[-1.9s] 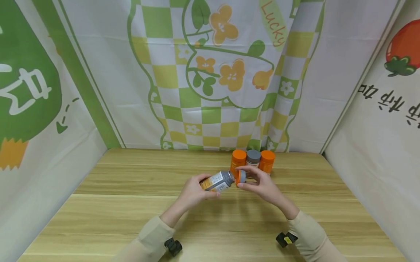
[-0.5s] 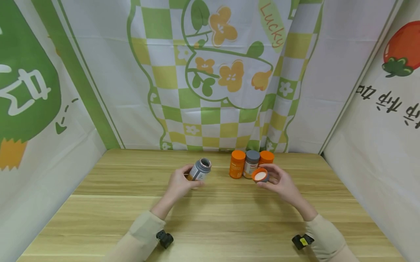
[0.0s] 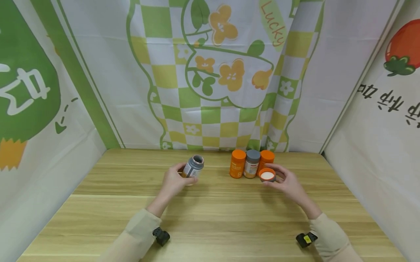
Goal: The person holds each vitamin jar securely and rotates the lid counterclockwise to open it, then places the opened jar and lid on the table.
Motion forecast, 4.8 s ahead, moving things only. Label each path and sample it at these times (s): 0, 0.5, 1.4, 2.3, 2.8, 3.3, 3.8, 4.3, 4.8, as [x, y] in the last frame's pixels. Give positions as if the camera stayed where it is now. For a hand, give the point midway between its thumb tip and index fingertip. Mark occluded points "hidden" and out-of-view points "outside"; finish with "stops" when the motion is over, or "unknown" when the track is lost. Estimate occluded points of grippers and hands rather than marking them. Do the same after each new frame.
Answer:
gray vitamin jar with white and orange label: [193, 167] [186, 167] [179, 164] [173, 163] stops
gray lid with orange and white inside: [267, 175] [273, 175] [282, 174] [285, 171] stops
left hand: [189, 170] [183, 169] [176, 165] [170, 164] [169, 163] stops
right hand: [258, 172] [263, 172] [270, 171] [275, 169] stops

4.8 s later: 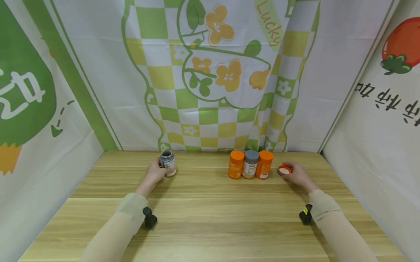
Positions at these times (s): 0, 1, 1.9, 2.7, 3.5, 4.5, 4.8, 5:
left hand: [165, 163] [165, 162] [158, 165] [169, 169] [183, 169] [194, 168] [197, 168] [201, 167]
right hand: [275, 168] [276, 169] [284, 173] [284, 180] [270, 181] [256, 185] stops

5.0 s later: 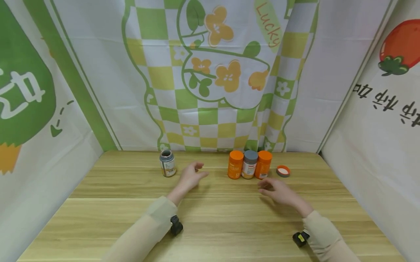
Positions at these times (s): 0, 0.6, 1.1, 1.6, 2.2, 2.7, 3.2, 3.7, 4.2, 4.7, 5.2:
orange vitamin jar with orange lid: [235, 164] [235, 164] [235, 164] [235, 164] [235, 165] [235, 165] [235, 167] [231, 168] [228, 168] [226, 170] [225, 173]
left hand: [200, 167] [209, 166] [215, 166] [223, 164] [229, 164] [229, 165] [229, 167] [225, 169] [222, 170] [219, 172] [217, 175]
right hand: [252, 185] [250, 185] [249, 186] [249, 186] [249, 186] [248, 186] [249, 186] [245, 184] [242, 182] [238, 178] [236, 175]

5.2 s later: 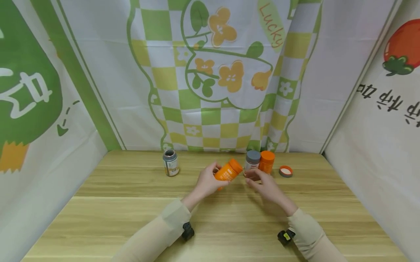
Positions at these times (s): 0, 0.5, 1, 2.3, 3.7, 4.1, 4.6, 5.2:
orange vitamin jar with orange lid: [228, 172] [227, 176] [228, 179] [230, 181] [231, 183] stops
left hand: [220, 175] [220, 178] [219, 182] [223, 183] [224, 184] stops
right hand: [239, 175] [236, 172] [235, 170] [229, 169] [230, 170] [231, 170] stops

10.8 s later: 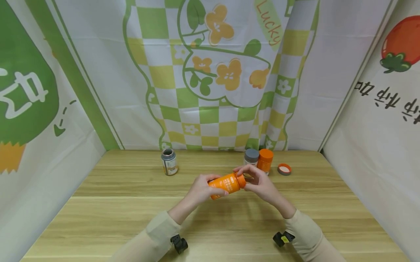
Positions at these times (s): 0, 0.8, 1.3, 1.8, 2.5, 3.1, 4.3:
right hand: [233, 178] [232, 169] [230, 171] [230, 173] [229, 173] [229, 173] [231, 180]

